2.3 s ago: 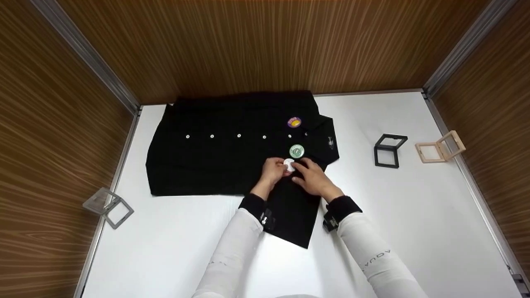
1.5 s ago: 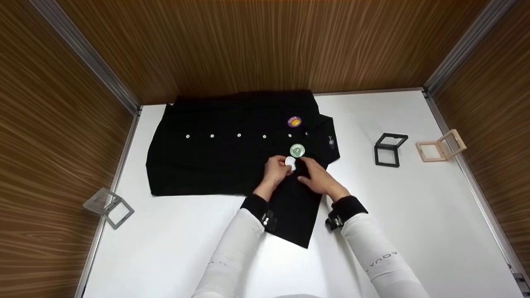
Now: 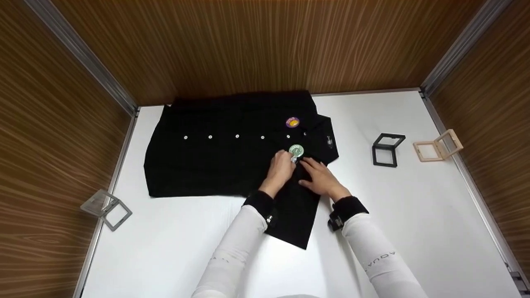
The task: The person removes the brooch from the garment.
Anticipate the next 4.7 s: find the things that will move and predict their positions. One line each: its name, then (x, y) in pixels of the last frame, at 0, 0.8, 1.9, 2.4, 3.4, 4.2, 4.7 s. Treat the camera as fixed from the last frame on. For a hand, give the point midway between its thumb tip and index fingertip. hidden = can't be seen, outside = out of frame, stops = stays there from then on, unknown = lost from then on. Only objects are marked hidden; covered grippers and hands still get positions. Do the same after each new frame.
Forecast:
red round brooch: (293, 159) (285, 165) (273, 157) (269, 156) (281, 159) (283, 162) (284, 163)
left hand: (297, 161) (286, 159) (273, 153) (268, 151) (280, 156) (283, 159) (284, 160)
right hand: (304, 169) (307, 169) (316, 162) (298, 160) (290, 159) stops

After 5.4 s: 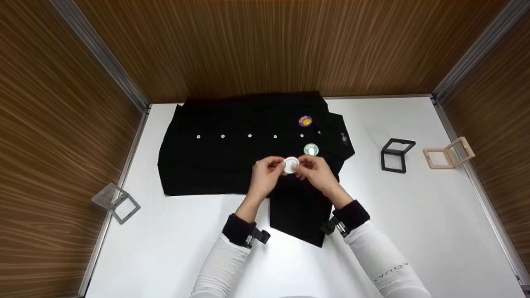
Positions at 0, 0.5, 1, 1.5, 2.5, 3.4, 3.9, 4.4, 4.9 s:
red round brooch: (291, 165) (287, 168) (286, 171) (275, 171) (197, 177) (128, 203) (121, 208) (133, 199) (137, 194)
gray hinged display case: (118, 203) (118, 203) (118, 203) (118, 203) (118, 203) (118, 203) (118, 203) (128, 192) (132, 188)
left hand: (290, 160) (288, 161) (287, 167) (276, 167) (197, 175) (128, 203) (121, 209) (136, 201) (139, 196)
right hand: (298, 164) (297, 167) (295, 170) (294, 171) (315, 178) stops

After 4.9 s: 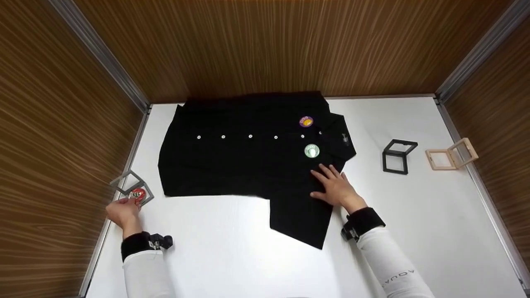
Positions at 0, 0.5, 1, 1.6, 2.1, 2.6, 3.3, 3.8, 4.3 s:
left hand: (139, 197) (137, 199) (127, 193) (128, 172) (132, 174) (135, 179) (141, 190) (145, 197) (145, 198)

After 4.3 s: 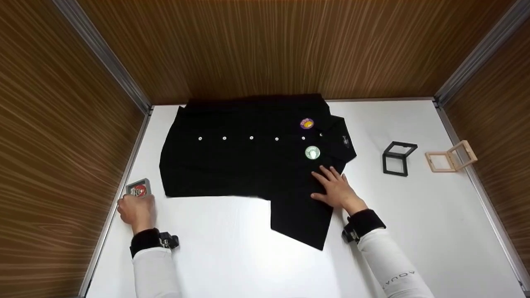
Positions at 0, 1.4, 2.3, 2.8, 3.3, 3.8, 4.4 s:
black short-sleeved shirt: (262, 156) (262, 156) (261, 156) (253, 157) stops
green and white round brooch: (312, 152) (312, 152) (312, 152) (304, 152) stops
left hand: (146, 199) (143, 186) (211, 174) unknown

